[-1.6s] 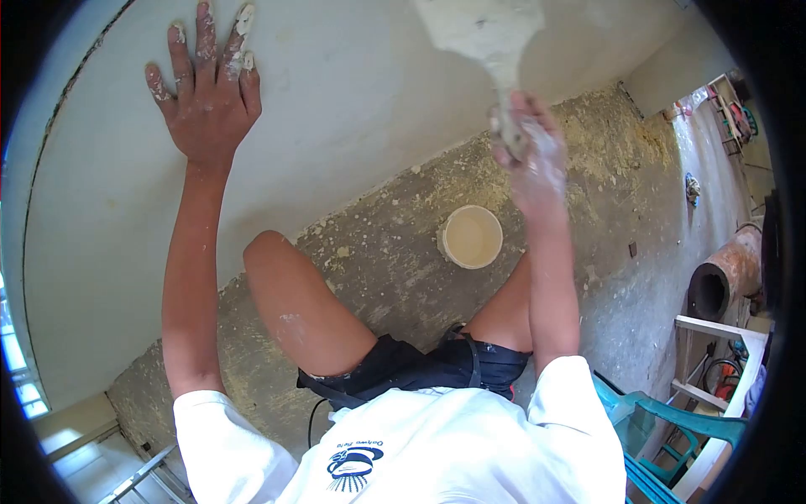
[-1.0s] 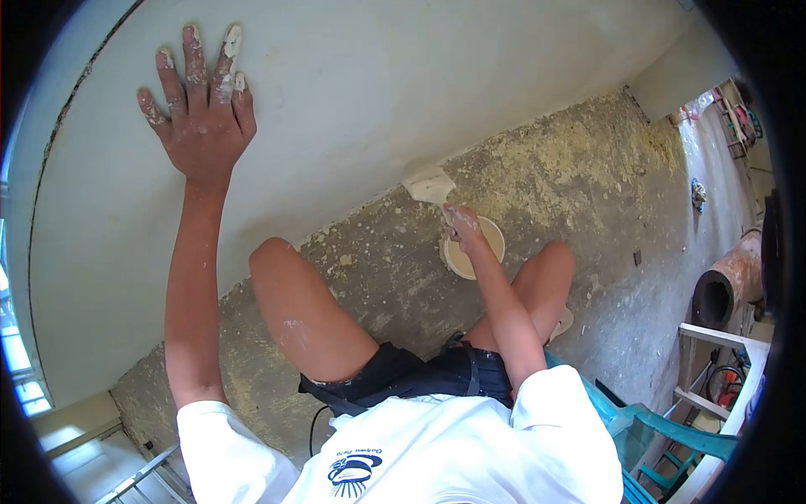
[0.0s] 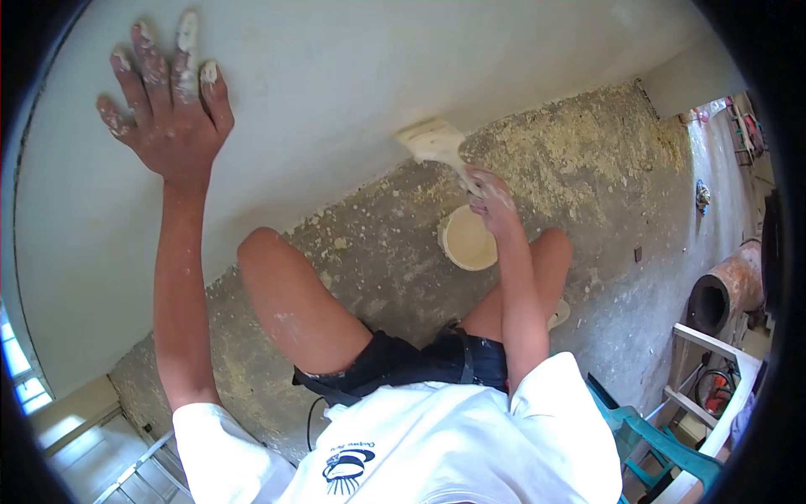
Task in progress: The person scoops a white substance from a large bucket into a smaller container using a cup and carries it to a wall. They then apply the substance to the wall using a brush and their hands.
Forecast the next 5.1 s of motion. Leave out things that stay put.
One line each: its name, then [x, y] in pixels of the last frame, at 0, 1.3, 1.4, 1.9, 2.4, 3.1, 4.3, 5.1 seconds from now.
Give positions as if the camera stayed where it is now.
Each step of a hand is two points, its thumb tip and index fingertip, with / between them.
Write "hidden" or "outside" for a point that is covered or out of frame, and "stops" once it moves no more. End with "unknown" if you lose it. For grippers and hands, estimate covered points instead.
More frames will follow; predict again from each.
wide plaster-covered brush: [442, 149] [431, 154] [436, 153] [441, 151] [478, 173] [448, 157] [434, 172] [462, 158]
right hand: [470, 176]/[463, 171] [441, 160]/[439, 163] [453, 169]/[449, 170] [459, 170]/[454, 170] [496, 192]/[488, 196] [454, 159]/[454, 167] [442, 188]/[440, 194] [479, 201]/[475, 204]

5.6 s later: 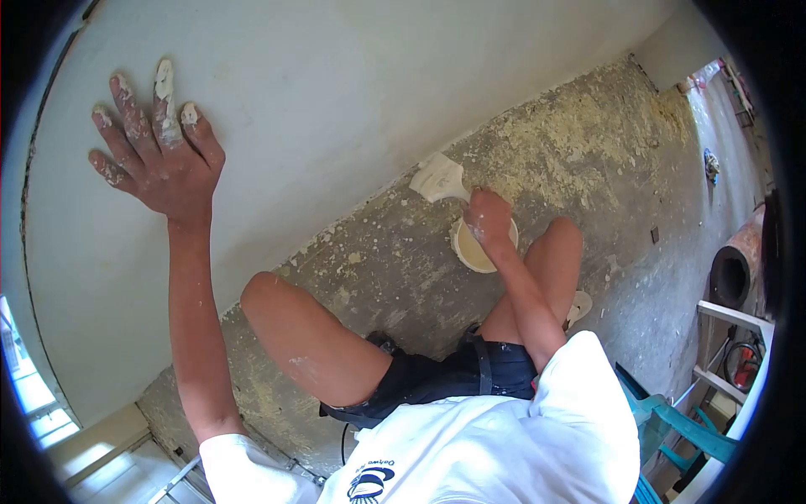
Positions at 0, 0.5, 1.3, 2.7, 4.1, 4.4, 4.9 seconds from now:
wide plaster-covered brush: [446, 184] [424, 178] [431, 178] [448, 172] [520, 46] outside outside
right hand: [467, 204]/[475, 201] [437, 192]/[441, 192] [442, 192]/[447, 192] [456, 194]/[467, 188] [557, 136]/[570, 116] [511, 37]/[541, 30] [445, 61]/[485, 41]

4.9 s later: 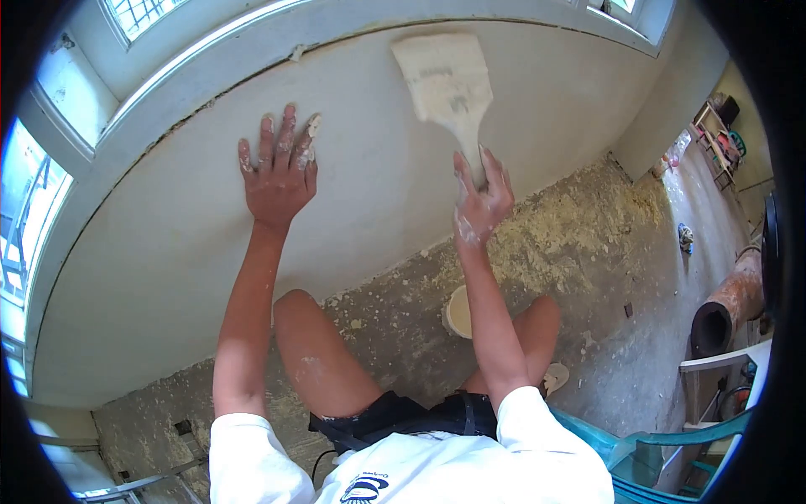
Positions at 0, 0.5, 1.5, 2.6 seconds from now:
wide plaster-covered brush: [455, 103] [445, 226] [480, 288] [482, 310]
left hand: [308, 156]/[306, 127] [307, 157]/[304, 130] [405, 275]/[405, 274] [403, 260]/[407, 256]
right hand: [457, 162]/[477, 153] [450, 263]/[462, 254] [513, 299]/[514, 284] [499, 304]/[496, 296]

